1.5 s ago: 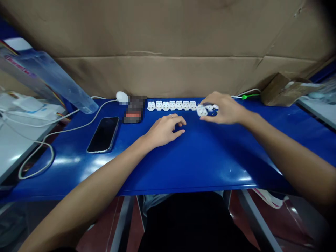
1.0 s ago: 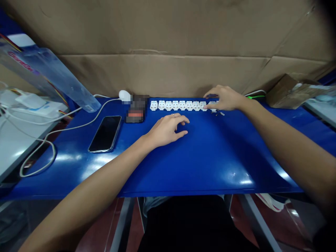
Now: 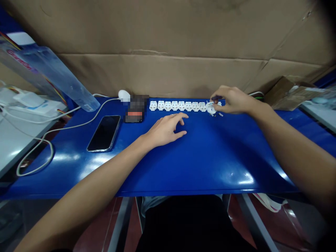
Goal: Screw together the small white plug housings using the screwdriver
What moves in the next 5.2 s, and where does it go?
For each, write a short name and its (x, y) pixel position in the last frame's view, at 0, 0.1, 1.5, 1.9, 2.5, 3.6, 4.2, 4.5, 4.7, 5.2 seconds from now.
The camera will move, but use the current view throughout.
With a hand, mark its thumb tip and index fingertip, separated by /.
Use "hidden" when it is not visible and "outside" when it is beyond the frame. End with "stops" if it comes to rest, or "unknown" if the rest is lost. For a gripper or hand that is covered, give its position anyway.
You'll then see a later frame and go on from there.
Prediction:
white plug housing: (211, 108) (207, 114) (190, 133) (185, 132) (183, 130) (186, 133) (186, 133) (186, 133) (186, 133) hidden
small purple-handled screwdriver: hidden hidden hidden hidden (194, 126) (220, 113) (218, 114) (216, 115) (214, 117) (216, 112)
left hand: (184, 133)/(188, 119) (184, 133)/(188, 119) (188, 136)/(186, 135) (186, 135)/(184, 135) (193, 132)/(190, 134) (192, 127)/(191, 129) (189, 124)/(188, 128) (191, 129)/(191, 131) (191, 131)/(194, 128) (195, 138)/(198, 137)
right hand: (213, 108)/(209, 105) (210, 113)/(206, 111) (210, 118)/(208, 121) (197, 131)/(195, 133) (192, 130)/(193, 132) (222, 112)/(215, 111) (218, 117)/(212, 115) (215, 118)/(209, 117) (212, 120)/(208, 120) (215, 111)/(210, 112)

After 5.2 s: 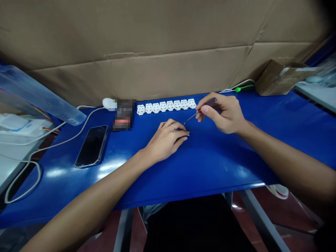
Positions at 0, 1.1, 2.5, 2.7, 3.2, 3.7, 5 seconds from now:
small purple-handled screwdriver: (201, 110) (201, 111) (201, 111) (201, 111) (202, 111) (197, 119) (193, 123)
left hand: (187, 137)/(190, 136) (173, 130)/(177, 131) (170, 129)/(176, 131) (173, 130)/(179, 134) (178, 132)/(181, 131) (179, 134)/(177, 132) (180, 136)/(179, 134)
right hand: (199, 109)/(196, 110) (199, 109)/(196, 112) (201, 109)/(197, 109) (201, 110)/(197, 109) (202, 110)/(197, 108) (196, 119)/(192, 119) (190, 125)/(188, 126)

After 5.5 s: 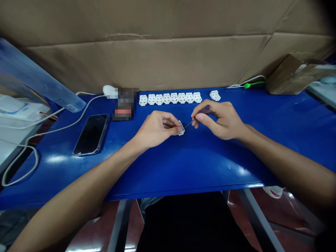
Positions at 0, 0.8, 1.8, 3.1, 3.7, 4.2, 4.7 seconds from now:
right hand: (194, 119)/(193, 119) (195, 118)/(193, 119) (195, 117)/(194, 117) (194, 114)/(194, 116) (194, 113)/(193, 115) (194, 114)/(194, 117) (196, 112)/(195, 116)

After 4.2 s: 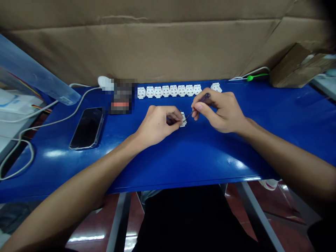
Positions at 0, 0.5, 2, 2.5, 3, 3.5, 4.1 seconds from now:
left hand: (181, 123)/(183, 122) (185, 122)/(181, 120) (186, 122)/(182, 120) (187, 122)/(183, 119) stops
right hand: (194, 107)/(194, 109) (196, 104)/(195, 109) (195, 103)/(194, 107) (195, 103)/(195, 106) (196, 102)/(193, 107) (196, 95)/(197, 102) (191, 98)/(195, 104)

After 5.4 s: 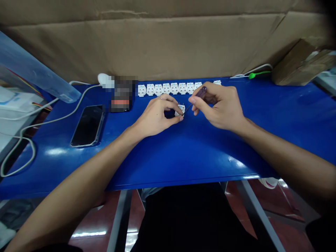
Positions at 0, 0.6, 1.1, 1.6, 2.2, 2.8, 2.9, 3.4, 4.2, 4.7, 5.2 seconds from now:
white plug housing: (181, 111) (182, 118) stops
small purple-handled screwdriver: (196, 99) (196, 103) (196, 104) (191, 103) (190, 100) (188, 104) (189, 104) (191, 102) (190, 102) (190, 102) (193, 102)
left hand: (182, 118)/(183, 115) (182, 121)/(184, 121) stops
right hand: (188, 103)/(191, 104) (187, 107)/(194, 108) (186, 110)/(194, 111) (183, 107)/(182, 90) (183, 102)/(183, 87) (187, 109)/(178, 87) (187, 109)/(179, 88) (190, 105)/(181, 86) (189, 106)/(179, 86) (190, 106)/(181, 88) (186, 107)/(184, 89)

